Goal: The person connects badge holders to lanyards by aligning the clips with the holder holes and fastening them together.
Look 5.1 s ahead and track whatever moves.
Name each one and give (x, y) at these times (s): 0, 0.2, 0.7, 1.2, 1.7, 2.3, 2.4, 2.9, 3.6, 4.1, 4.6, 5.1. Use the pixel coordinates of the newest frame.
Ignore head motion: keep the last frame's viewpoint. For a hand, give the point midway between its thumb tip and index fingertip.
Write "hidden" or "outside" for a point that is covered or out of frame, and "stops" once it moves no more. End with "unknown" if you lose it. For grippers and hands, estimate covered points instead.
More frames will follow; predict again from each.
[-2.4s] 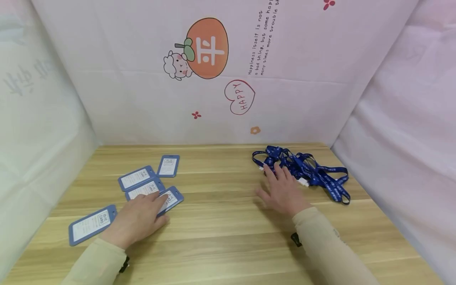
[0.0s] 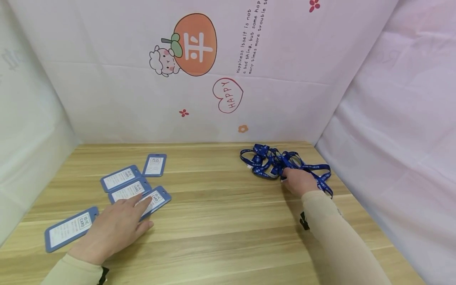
blue lanyard with white clip: (293, 165) (293, 165) (282, 168) (284, 169) (284, 170) (288, 175) (289, 177) (287, 181) (269, 188) (269, 190) (273, 192) (275, 194)
right hand: (287, 179) (286, 180) (278, 187) (282, 193) (281, 198) (275, 203) (274, 205) (267, 203) (253, 201) (251, 203) (250, 204) (248, 206)

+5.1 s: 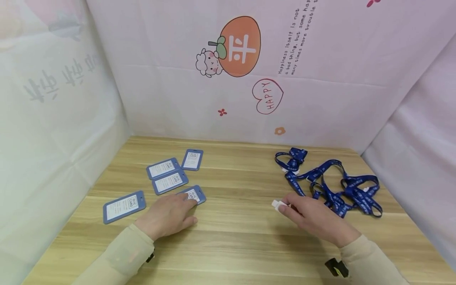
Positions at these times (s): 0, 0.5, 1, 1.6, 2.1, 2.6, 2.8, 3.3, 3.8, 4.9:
blue badge holder: (191, 197) (193, 201) (193, 200) (193, 202) (193, 202) (193, 202) (193, 203) (193, 203) (192, 204) (204, 209)
blue lanyard with white clip: (335, 201) (336, 204) (336, 204) (336, 205) (336, 206) (335, 206) (335, 206) (335, 207) (335, 207) (332, 211)
left hand: (200, 212) (198, 211) (198, 202) (197, 202) (196, 201) (196, 203) (196, 202) (194, 201) (195, 202) (211, 209)
right hand: (285, 210) (284, 210) (283, 210) (282, 212) (282, 213) (281, 214) (281, 214) (280, 214) (279, 215) (272, 216)

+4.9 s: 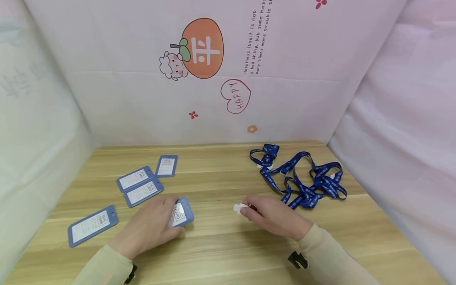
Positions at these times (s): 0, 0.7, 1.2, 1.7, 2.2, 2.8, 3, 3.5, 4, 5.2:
blue badge holder: (179, 214) (186, 216) (190, 217) (195, 218) (197, 219) (198, 219) (198, 219) (200, 220) stops
blue lanyard with white clip: (301, 199) (291, 203) (285, 206) (282, 208) stops
left hand: (186, 213) (194, 215) (199, 215) (204, 216) (206, 217) (207, 218) (207, 218) (209, 218) stops
right hand: (247, 212) (235, 212) (229, 212) (223, 211) (223, 211) (222, 213) (222, 214) stops

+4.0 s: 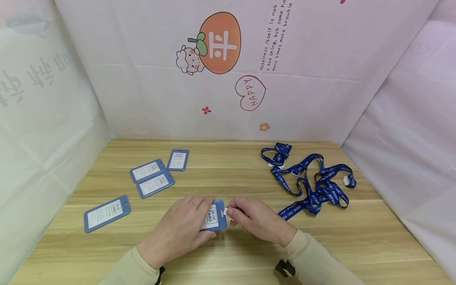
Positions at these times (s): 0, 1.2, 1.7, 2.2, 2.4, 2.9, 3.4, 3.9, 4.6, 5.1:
blue badge holder: (210, 216) (213, 217) (214, 218) (215, 219) (215, 219) (216, 221) (217, 222) (215, 224) (209, 222) (206, 222)
blue lanyard with white clip: (289, 211) (291, 211) (291, 211) (291, 211) (291, 211) (291, 210) (292, 211) (291, 211) (300, 209) (304, 207)
right hand: (232, 214) (232, 214) (233, 215) (233, 217) (233, 218) (233, 219) (234, 224) (231, 225) (241, 220) (252, 218)

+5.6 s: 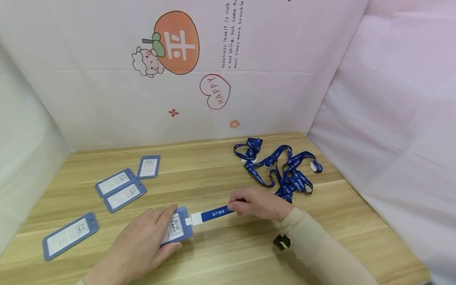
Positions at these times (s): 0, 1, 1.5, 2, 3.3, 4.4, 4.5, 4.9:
blue badge holder: (175, 226) (166, 227) (161, 226) (157, 227) (149, 235) (142, 261) (142, 264) (139, 273)
blue lanyard with white clip: (224, 211) (239, 205) (246, 199) (250, 195) (250, 205) (250, 239) (250, 241) (249, 249)
left hand: (184, 224) (175, 224) (172, 223) (168, 224) (160, 231) (156, 260) (155, 262) (153, 272)
right hand: (235, 210) (251, 204) (266, 200) (282, 191) (299, 191) (303, 225) (303, 228) (304, 234)

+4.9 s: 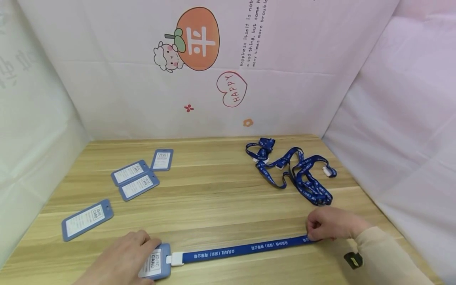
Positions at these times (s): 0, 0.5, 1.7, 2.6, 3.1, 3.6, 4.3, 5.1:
left hand: (164, 263) (167, 267) (169, 269) (166, 272) stops
right hand: (315, 238) (317, 242) (319, 242) (323, 244) (324, 244) (326, 234) (333, 184) (330, 173)

